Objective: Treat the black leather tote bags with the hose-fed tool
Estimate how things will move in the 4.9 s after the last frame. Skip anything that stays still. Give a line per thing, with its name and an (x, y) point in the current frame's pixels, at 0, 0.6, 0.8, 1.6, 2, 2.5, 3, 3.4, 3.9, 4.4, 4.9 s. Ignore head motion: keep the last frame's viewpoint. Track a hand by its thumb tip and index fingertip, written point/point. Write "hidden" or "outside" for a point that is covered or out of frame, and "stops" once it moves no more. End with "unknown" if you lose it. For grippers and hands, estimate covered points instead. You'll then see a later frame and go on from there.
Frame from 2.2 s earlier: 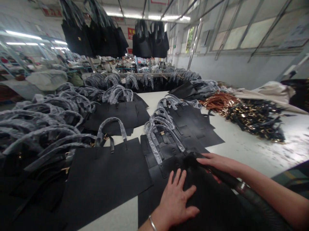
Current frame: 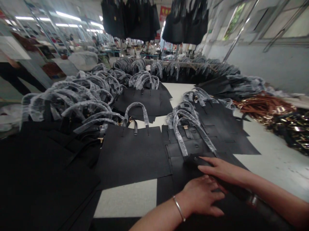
black hose-fed nozzle tool: (208, 169) (199, 165) (206, 156) (205, 177) (197, 179) (196, 180) (196, 178) (197, 179) (189, 170) (195, 153) (213, 182)
black leather tote bag with wrapped handle: (203, 192) (203, 192) (210, 186) (214, 199) (213, 198) (216, 203) (215, 200) (212, 195) (212, 195) (212, 195) (221, 198)
left hand: (226, 218)/(223, 196) (227, 216)/(224, 197) (229, 217)/(226, 195) (177, 171)/(180, 171) (175, 167)/(177, 165) (175, 161)/(175, 161) (177, 161)/(174, 163) (178, 174)/(177, 175) (182, 195)/(186, 196) (181, 197)/(187, 195) (178, 168)/(174, 158)
right hand: (196, 164)/(192, 160) (192, 164)/(188, 157) (200, 157)/(198, 148) (200, 182)/(194, 166) (194, 184)/(189, 169) (194, 185)/(189, 170) (195, 185)/(189, 170) (194, 184)/(189, 170) (183, 171)/(181, 161) (189, 155)/(188, 147) (210, 187)/(205, 168)

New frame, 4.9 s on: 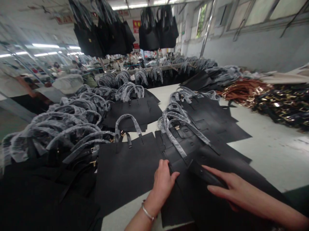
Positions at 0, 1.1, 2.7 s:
black hose-fed nozzle tool: (211, 178) (195, 171) hidden
black leather tote bag with wrapped handle: (217, 196) (213, 199) (204, 178)
left hand: (177, 172)/(171, 163) (180, 173)/(178, 169) (175, 164)/(173, 155)
right hand: (208, 185)/(201, 166) (190, 177)/(184, 160) unknown

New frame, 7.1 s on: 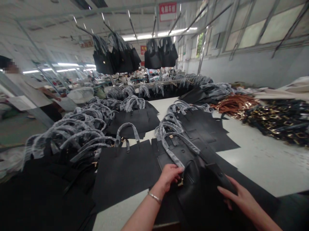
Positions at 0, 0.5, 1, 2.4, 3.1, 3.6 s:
black hose-fed nozzle tool: (224, 182) (233, 185) (244, 189) (205, 173) (191, 173) (183, 165)
black leather tote bag with wrapped handle: (210, 200) (187, 182) (160, 193) (179, 203) (177, 203) (174, 199)
left hand: (185, 167)/(182, 171) (159, 153)/(156, 145) (180, 155)/(172, 145) (190, 197)/(192, 188) (194, 204)/(193, 193) (194, 204)/(193, 194)

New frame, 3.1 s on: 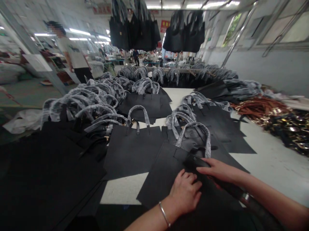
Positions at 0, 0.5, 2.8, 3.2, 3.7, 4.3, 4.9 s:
black hose-fed nozzle tool: (205, 167) (197, 157) (224, 166) (224, 162) (221, 161) (215, 166) (206, 163)
black leather tote bag with wrapped handle: (182, 189) (181, 185) (133, 153) stops
left hand: (203, 194)/(203, 185) (203, 195)/(202, 185) (204, 177)/(200, 158) (210, 198)/(208, 174) (211, 202)/(212, 179) (217, 212)/(214, 185) (216, 213)/(213, 186)
right hand: (196, 168)/(196, 166) (188, 161)/(186, 154) (221, 165)/(216, 158) (218, 157)/(212, 153) (213, 157)/(208, 155) (210, 164)/(204, 158) (198, 161)/(194, 158)

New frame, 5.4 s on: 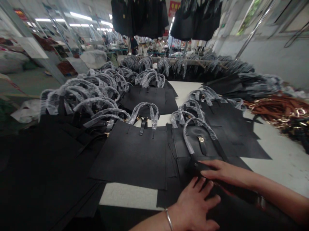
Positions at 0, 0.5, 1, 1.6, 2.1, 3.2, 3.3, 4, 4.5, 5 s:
black hose-fed nozzle tool: (207, 171) (195, 166) (237, 176) (225, 173) hidden (288, 168) (299, 172) (233, 187) (233, 184) (235, 194)
black leather tote bag with wrapped handle: (220, 196) (220, 196) (220, 196) (220, 196) (220, 196) (220, 196) (220, 196) (217, 200) (220, 202) (221, 207)
left hand: (223, 229)/(222, 197) (222, 229)/(222, 196) (224, 230)/(224, 197) outside/(226, 199) outside/(226, 200) (200, 142)/(199, 135) (197, 140)/(198, 133) (197, 171)/(198, 170) (207, 167)/(205, 171) (207, 169)/(205, 176)
right hand: (200, 171)/(195, 163) (186, 166)/(182, 161) (228, 170)/(222, 163) (218, 171)/(213, 160) unknown

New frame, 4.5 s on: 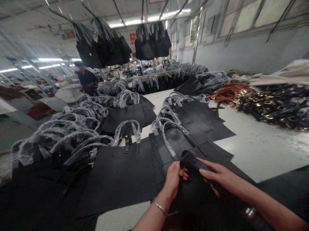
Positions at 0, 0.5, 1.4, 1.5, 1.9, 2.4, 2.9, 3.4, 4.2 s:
black hose-fed nozzle tool: (203, 168) (205, 176) (209, 167) (210, 169) (210, 171) (204, 176) (205, 165) (211, 181) (261, 164)
black leather tote bag with wrapped handle: (205, 189) (208, 194) (205, 192) (205, 193) (205, 196) (204, 197) (204, 192) (205, 198) (209, 195)
left hand: (181, 161)/(185, 165) (183, 163)/(186, 170) (184, 163)/(186, 170) (185, 163)/(186, 168) (186, 166)/(186, 168) (184, 172)/(185, 171) (184, 166)/(189, 169) (197, 176)/(194, 170) (189, 165)/(188, 152)
right hand: (200, 170)/(195, 160) (202, 173)/(195, 164) (205, 168)/(201, 157) (207, 169)/(203, 159) (206, 172)/(203, 161) (202, 177)/(195, 165) (202, 167)/(198, 156) (210, 182)/(201, 169) (255, 158)/(249, 150)

